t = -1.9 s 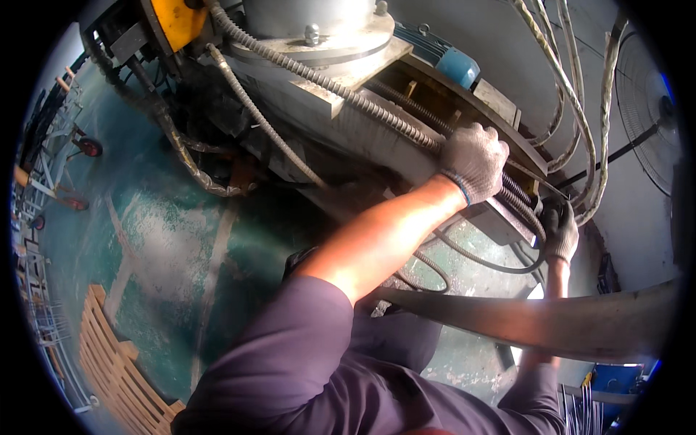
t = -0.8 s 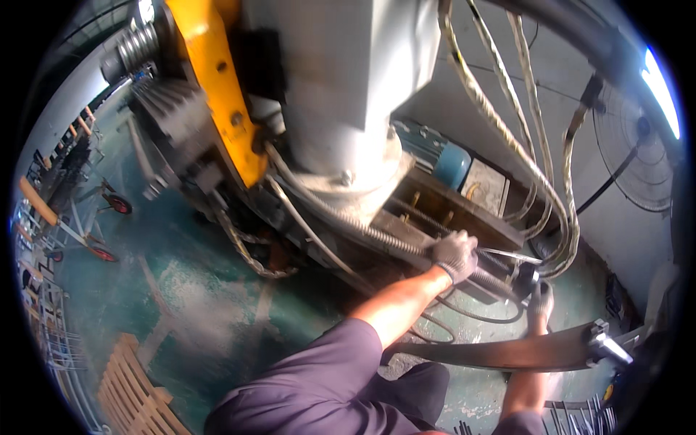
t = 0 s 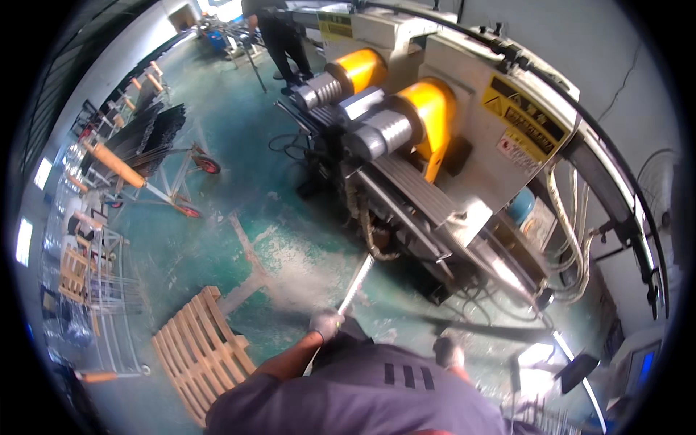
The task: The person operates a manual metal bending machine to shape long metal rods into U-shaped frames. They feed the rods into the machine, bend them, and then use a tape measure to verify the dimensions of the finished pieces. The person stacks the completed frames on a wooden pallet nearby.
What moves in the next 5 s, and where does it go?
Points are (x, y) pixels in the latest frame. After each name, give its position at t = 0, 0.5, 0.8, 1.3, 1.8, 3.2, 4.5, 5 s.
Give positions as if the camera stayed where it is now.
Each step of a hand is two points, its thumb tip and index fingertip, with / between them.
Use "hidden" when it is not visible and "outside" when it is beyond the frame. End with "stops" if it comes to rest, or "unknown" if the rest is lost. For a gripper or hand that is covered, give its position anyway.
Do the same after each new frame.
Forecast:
green and black tape measure: (337, 316) (243, 231) (260, 172) (279, 131) (284, 106) (285, 99) (423, 197) (439, 194)
left hand: (343, 319)/(338, 323) (251, 233)/(251, 232) (268, 182)/(272, 177) (285, 142)/(290, 137) (289, 111)/(292, 106) (286, 101)/(288, 99) (434, 201)/(435, 195) (446, 193)/(449, 187)
right hand: (432, 349)/(434, 344) (347, 236)/(357, 221) (344, 199)/(357, 188) (368, 191)/(378, 192) (383, 184)/(392, 186) (390, 190)/(396, 191) (574, 305)/(574, 307) (578, 288)/(580, 293)

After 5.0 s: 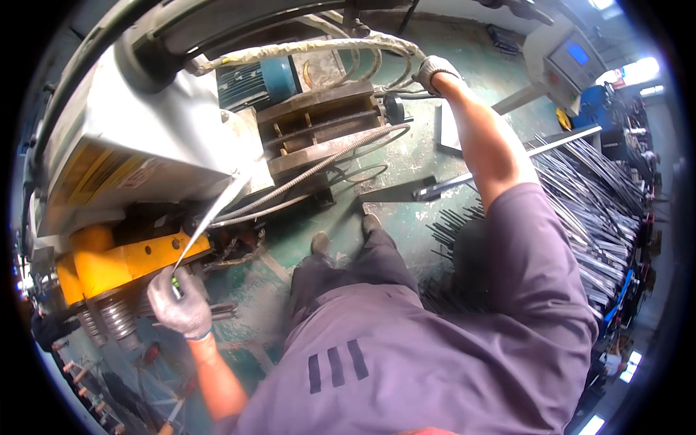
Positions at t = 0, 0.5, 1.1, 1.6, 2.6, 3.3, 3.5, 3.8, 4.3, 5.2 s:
green and black tape measure: (176, 286) (177, 295) (174, 290) (174, 291) (182, 287) (189, 361) (193, 384) (169, 403) (125, 372) (105, 343)
left hand: (178, 271)/(172, 268) (173, 281)/(168, 278) (173, 282)/(166, 275) (172, 282)/(164, 276) (178, 276)/(172, 273) (183, 355)/(179, 355) (189, 379)/(186, 379) (174, 388)/(171, 386) (131, 362)/(128, 360) (107, 343)/(104, 342)
right hand: (413, 75)/(421, 74) (391, 100)/(393, 98) (393, 106)/(398, 107) (389, 106)/(390, 99) (314, 150)/(316, 145) (255, 214)/(259, 208) (222, 286)/(222, 273) (181, 329)/(171, 313) (162, 341)/(157, 330) (158, 331)/(159, 323)

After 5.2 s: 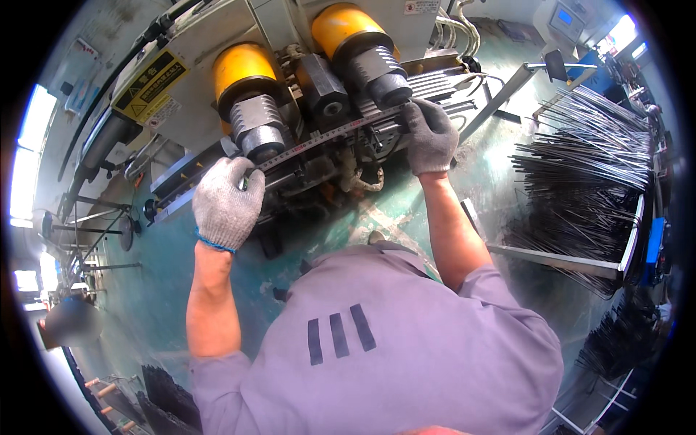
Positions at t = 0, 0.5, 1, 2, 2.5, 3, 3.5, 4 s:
green and black tape measure: (246, 179) (229, 186) (223, 187) (214, 202) (381, 203) (417, 93) (408, 76) (401, 87)
left hand: (255, 174)/(250, 172) (242, 181)/(236, 178) (231, 185)/(227, 182) (230, 196)/(227, 194) (391, 198)/(387, 200) (421, 82)/(412, 80) (409, 69)/(401, 69) (399, 82)/(388, 82)
right hand: (408, 108)/(410, 102) (415, 104)/(415, 99) (419, 101)/(421, 97) (410, 101)/(410, 100) (504, 110)/(499, 103) (517, 49)/(514, 50) (487, 33)/(492, 36) (460, 59)/(463, 58)

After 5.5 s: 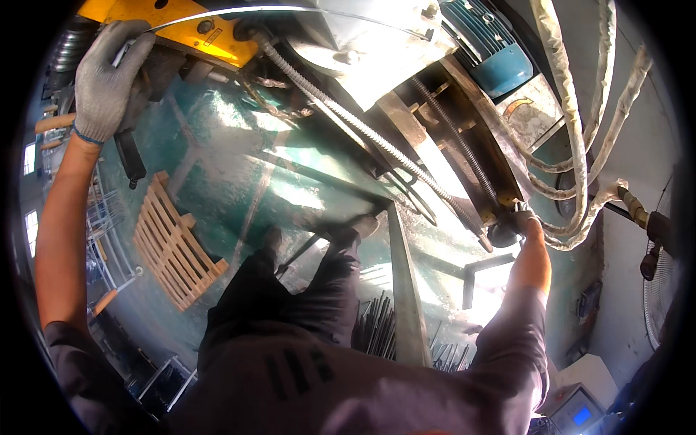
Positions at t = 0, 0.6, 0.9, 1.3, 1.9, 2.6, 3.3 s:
green and black tape measure: (124, 50) (127, 50) (140, 52) (137, 56) (141, 50) (69, 110) (77, 44)
left hand: (143, 44)/(147, 29) (145, 43)/(147, 28) (153, 42)/(151, 31) (151, 45)/(149, 36) (147, 47)/(155, 33) (82, 109)/(83, 105) (82, 45)/(85, 40)
right hand: (508, 218)/(513, 210) (515, 215)/(530, 220) (525, 182)/(537, 182) (513, 162)/(520, 158) (364, 125)/(389, 123) (117, 140)/(128, 129) (69, 119)/(68, 107)

